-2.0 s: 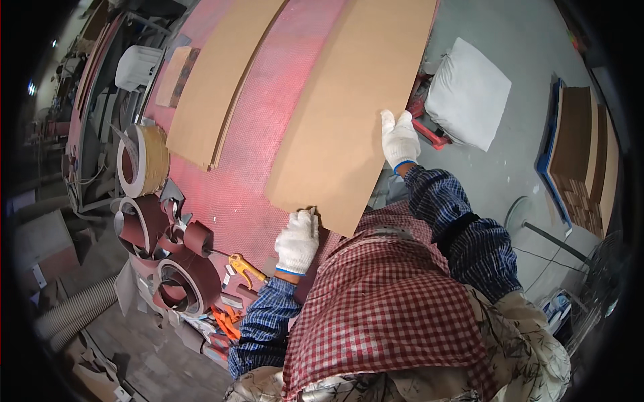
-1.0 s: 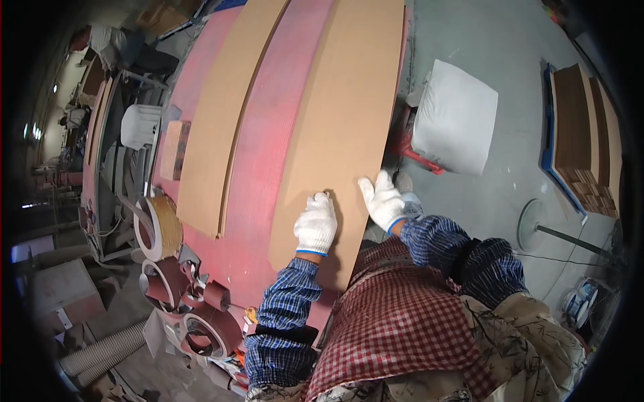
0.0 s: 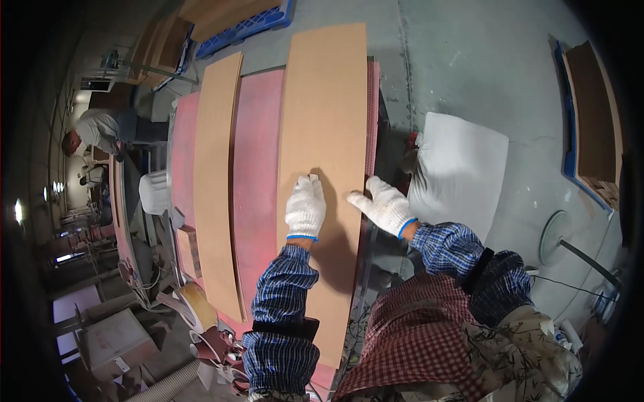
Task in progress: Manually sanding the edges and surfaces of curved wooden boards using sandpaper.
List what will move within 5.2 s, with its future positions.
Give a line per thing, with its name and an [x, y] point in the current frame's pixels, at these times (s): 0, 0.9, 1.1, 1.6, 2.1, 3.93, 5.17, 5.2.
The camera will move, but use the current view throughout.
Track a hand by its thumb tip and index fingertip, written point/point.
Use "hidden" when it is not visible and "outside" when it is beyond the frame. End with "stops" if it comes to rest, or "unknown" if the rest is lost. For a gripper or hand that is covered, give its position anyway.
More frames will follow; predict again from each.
small folded sandpaper pad: [313, 178] [310, 36] [305, 33] [312, 43] [316, 24] [317, 314] [332, 336] [332, 336]
left hand: [316, 180]/[309, 184] [314, 37]/[308, 44] [307, 34]/[303, 42] [312, 35]/[312, 45] [317, 21]/[310, 31] [321, 316]/[314, 317] [333, 342]/[326, 342] [333, 342]/[326, 342]
right hand: [352, 197]/[370, 187] [352, 200]/[367, 200] [349, 203]/[367, 203] [352, 204]/[369, 203] [354, 205]/[370, 202] [359, 205]/[374, 201] [357, 219]/[375, 211] [357, 219]/[375, 212]

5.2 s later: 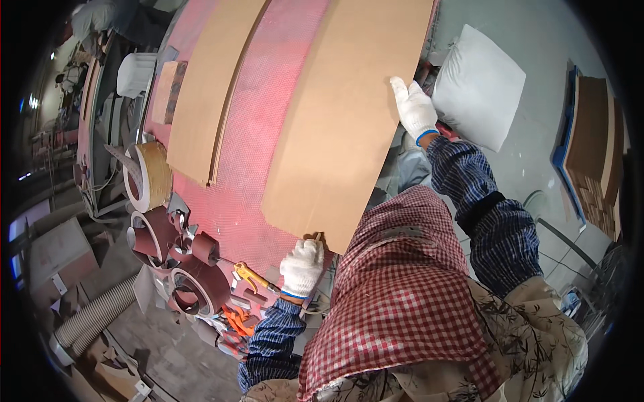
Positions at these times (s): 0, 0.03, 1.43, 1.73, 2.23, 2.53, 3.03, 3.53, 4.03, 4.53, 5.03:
small folded sandpaper pad: [318, 238] [318, 238] [364, 53] [378, 12] outside outside outside [374, 7] [343, 108] [314, 196] [297, 261]
left hand: [319, 246]/[310, 246] [319, 246]/[310, 245] [368, 56]/[357, 62] [382, 13]/[371, 19] outside outside outside [378, 7]/[364, 12] [345, 112]/[334, 118] [315, 202]/[307, 204] [300, 266]/[290, 267]
right hand: [393, 80]/[405, 90] [393, 80]/[405, 90] [369, 140]/[371, 151] [366, 155]/[365, 163] [358, 165]/[348, 173] [354, 177]/[343, 182] [354, 170]/[346, 182] [364, 147]/[363, 154] [375, 134]/[378, 137] [405, 149]/[405, 156] [394, 155]/[394, 161]

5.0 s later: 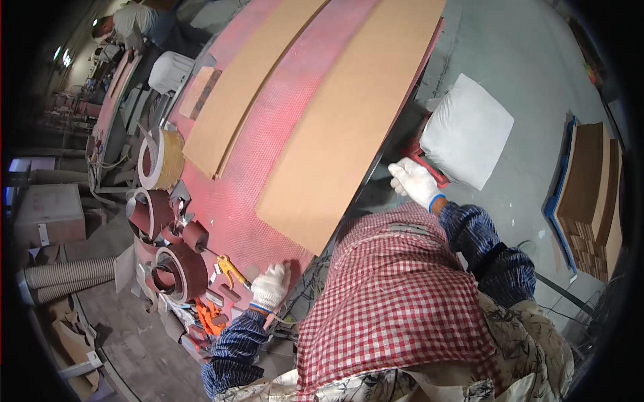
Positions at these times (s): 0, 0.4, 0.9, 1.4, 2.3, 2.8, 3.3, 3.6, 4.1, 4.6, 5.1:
small folded sandpaper pad: [287, 266] [305, 253] [320, 236] [337, 201] [376, 103] [399, 48] [404, 18] [403, 19] [390, 57] [349, 153] [306, 248]
left hand: [290, 272]/[279, 272] [308, 259]/[296, 260] [321, 242]/[312, 243] [339, 207]/[329, 207] [378, 106]/[369, 110] [402, 48]/[391, 54] [405, 19]/[398, 24] [405, 22]/[398, 26] [393, 57]/[383, 64] [350, 156]/[341, 161] [309, 254]/[300, 255]
right hand: [393, 167]/[393, 175] [382, 146]/[385, 156] [380, 147]/[381, 156] [374, 159]/[375, 164] [357, 183]/[362, 193] [351, 184]/[353, 189] [335, 201]/[330, 205] [338, 195]/[335, 201] [354, 172]/[359, 177] [382, 164]/[384, 172] [378, 159]/[381, 165]

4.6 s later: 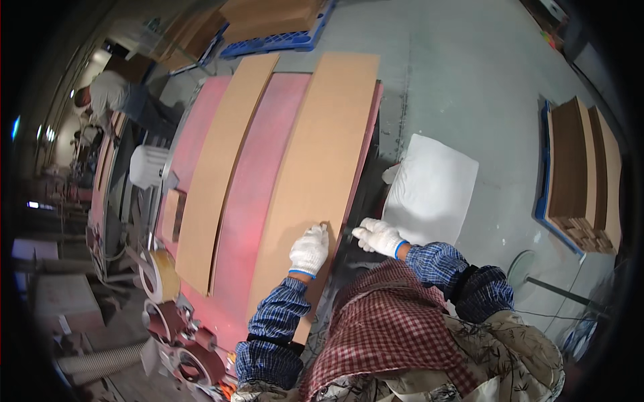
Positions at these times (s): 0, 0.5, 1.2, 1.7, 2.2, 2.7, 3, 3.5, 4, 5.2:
small folded sandpaper pad: [323, 227] [306, 310] [310, 324] [304, 328] [314, 311] [330, 256] [310, 325] [306, 338] [307, 327] [238, 330]
long curved wooden board: [312, 181] [314, 198] [319, 214] [320, 220] [318, 215] [317, 214] [319, 214] [320, 218] [316, 216] [244, 165]
left hand: [325, 231]/[318, 235] [309, 314]/[302, 316] [310, 328]/[305, 330] [307, 334]/[301, 334] [313, 316]/[310, 316] [329, 266]/[329, 262] [310, 329]/[309, 327] [301, 334]/[307, 331] [304, 326]/[308, 323] [238, 330]/[247, 324]
right hand: [355, 232]/[359, 236] [351, 225]/[355, 228] [352, 214]/[360, 215] [352, 213]/[361, 216] [353, 216]/[362, 218] [352, 218]/[363, 218] [354, 215]/[364, 216] [355, 209]/[362, 209] [354, 213]/[360, 216] [275, 134]/[271, 131]

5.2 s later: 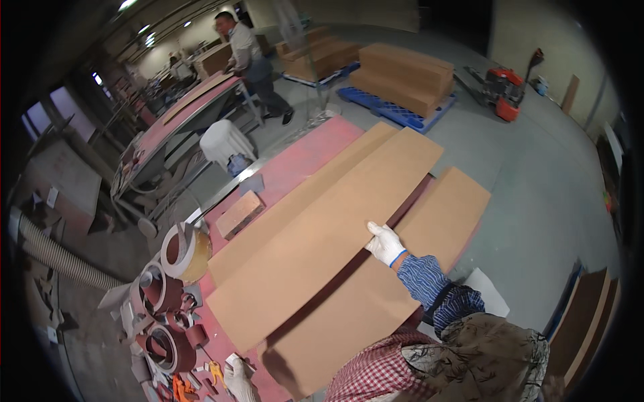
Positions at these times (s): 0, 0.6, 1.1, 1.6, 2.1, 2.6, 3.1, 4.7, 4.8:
small folded sandpaper pad: [233, 361] [291, 390] [305, 386] [309, 392] [274, 386] [269, 356] [275, 354] [390, 251] [398, 241]
long curved wooden board: [332, 233] [315, 219] [308, 209] [307, 209] [306, 197] stops
left hand: [235, 361]/[244, 360] [289, 387]/[293, 386] [302, 383]/[307, 381] [307, 388]/[311, 387] [278, 386]/[279, 388] [268, 361]/[263, 358] [271, 361]/[269, 356] [387, 258]/[381, 258] [396, 247]/[389, 248]
right hand: [371, 223]/[367, 217] [335, 214]/[333, 210] [330, 202]/[326, 201] [330, 206]/[329, 214] [409, 239]/[408, 239] [428, 285]/[428, 284] [428, 276]/[429, 276] [438, 256]/[442, 246] [438, 255]/[442, 246]

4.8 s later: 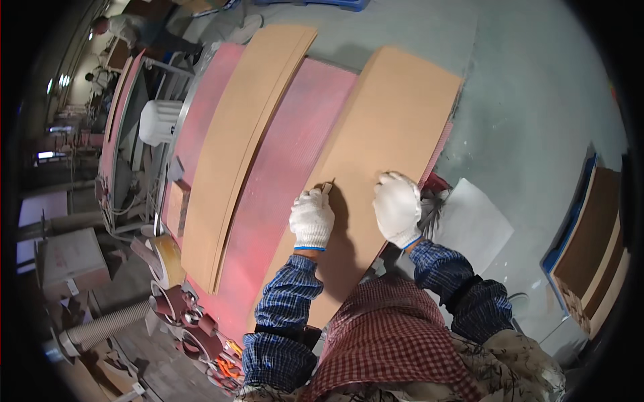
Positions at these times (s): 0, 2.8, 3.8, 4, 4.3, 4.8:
small folded sandpaper pad: [326, 188] [312, 182] [270, 291] [273, 304] [270, 322] [270, 317]
left hand: [324, 198]/[318, 199] [300, 197]/[302, 189] [272, 299]/[267, 297] [273, 310]/[269, 307] [271, 326]/[267, 326] [269, 323]/[266, 321]
right hand: [379, 200]/[381, 188] [358, 270]/[361, 257] [331, 226]/[333, 206] [340, 212]/[343, 192] [348, 204]/[349, 186] [349, 207]/[350, 190]

